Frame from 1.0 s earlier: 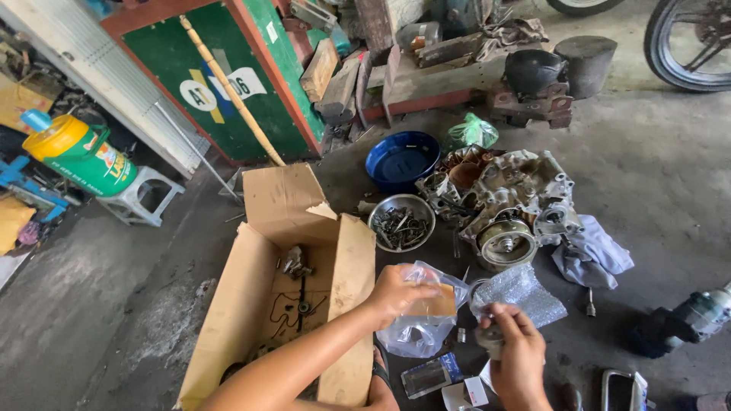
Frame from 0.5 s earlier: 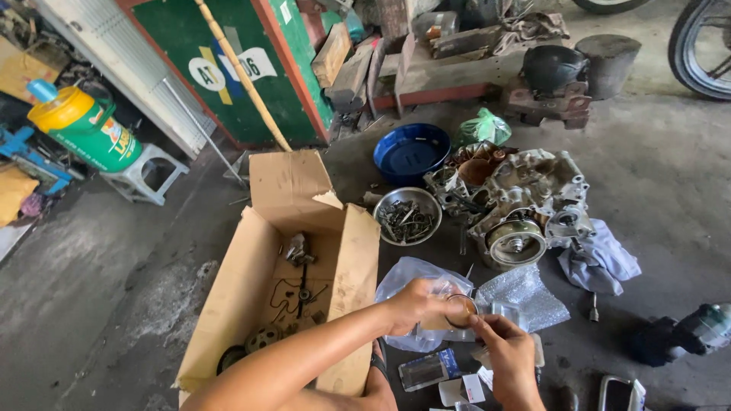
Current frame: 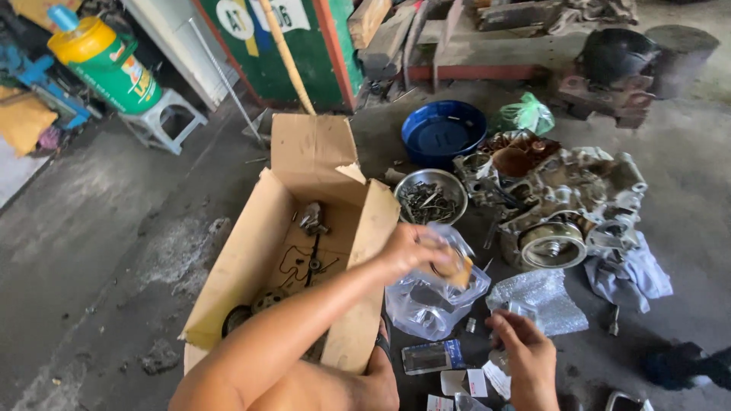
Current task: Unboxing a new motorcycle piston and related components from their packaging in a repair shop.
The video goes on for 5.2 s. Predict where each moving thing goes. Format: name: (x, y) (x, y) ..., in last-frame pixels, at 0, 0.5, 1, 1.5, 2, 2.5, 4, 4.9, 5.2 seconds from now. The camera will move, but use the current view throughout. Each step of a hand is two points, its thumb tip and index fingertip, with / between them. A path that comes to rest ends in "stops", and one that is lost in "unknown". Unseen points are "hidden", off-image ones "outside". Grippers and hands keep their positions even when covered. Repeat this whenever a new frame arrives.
silver motorcycle piston: (498, 340) (401, 291) (449, 325) (452, 319) (422, 300) (394, 308) (345, 283) (345, 288) (341, 282)
clear packet of piston rings with brown card: (449, 266) (392, 229) (409, 300) (410, 285) (404, 287) stops
left hand: (445, 259)/(446, 245) (393, 226)/(384, 226) (406, 297)/(403, 291) (409, 293)/(395, 266) (419, 313)/(428, 281) (362, 305)/(353, 274) (344, 286)/(325, 255) (333, 293)/(337, 263) (333, 294)/(334, 250)
right hand: (496, 321)/(493, 316) (390, 271)/(393, 262) (466, 297)/(446, 298) (465, 294)/(451, 298) (451, 260)/(419, 262) (432, 292)/(409, 302) (373, 269)/(354, 281) (374, 272)/(354, 286) (367, 282)/(354, 281)

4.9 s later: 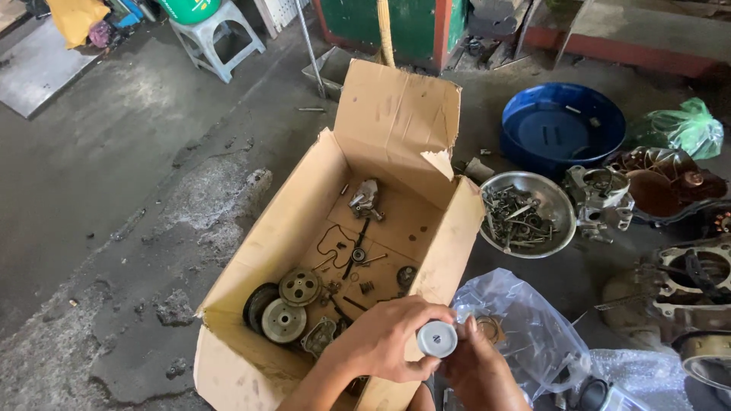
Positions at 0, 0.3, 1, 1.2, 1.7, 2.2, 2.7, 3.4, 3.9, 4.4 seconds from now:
silver motorcycle piston: (436, 339) (435, 333) (436, 336) (437, 338) (441, 342) (469, 321) (471, 321) (466, 323) (463, 320) (451, 321)
left hand: (431, 357)/(446, 318) (437, 367)/(454, 306) (435, 350)/(436, 286) (438, 353)/(437, 284) (444, 359)/(442, 291) (452, 351)/(448, 322) (460, 366)/(464, 346) (441, 369)/(447, 358) (406, 338)/(393, 318) (391, 338)/(391, 327)
right hand: (472, 320)/(436, 324) (459, 330)/(437, 319) (461, 331)/(434, 313) (462, 333)/(436, 312) (471, 332)/(443, 315) (497, 321)/(466, 298) (498, 320)/(469, 296) (492, 321)/(459, 301) (488, 313)/(455, 295) (473, 312)/(443, 295)

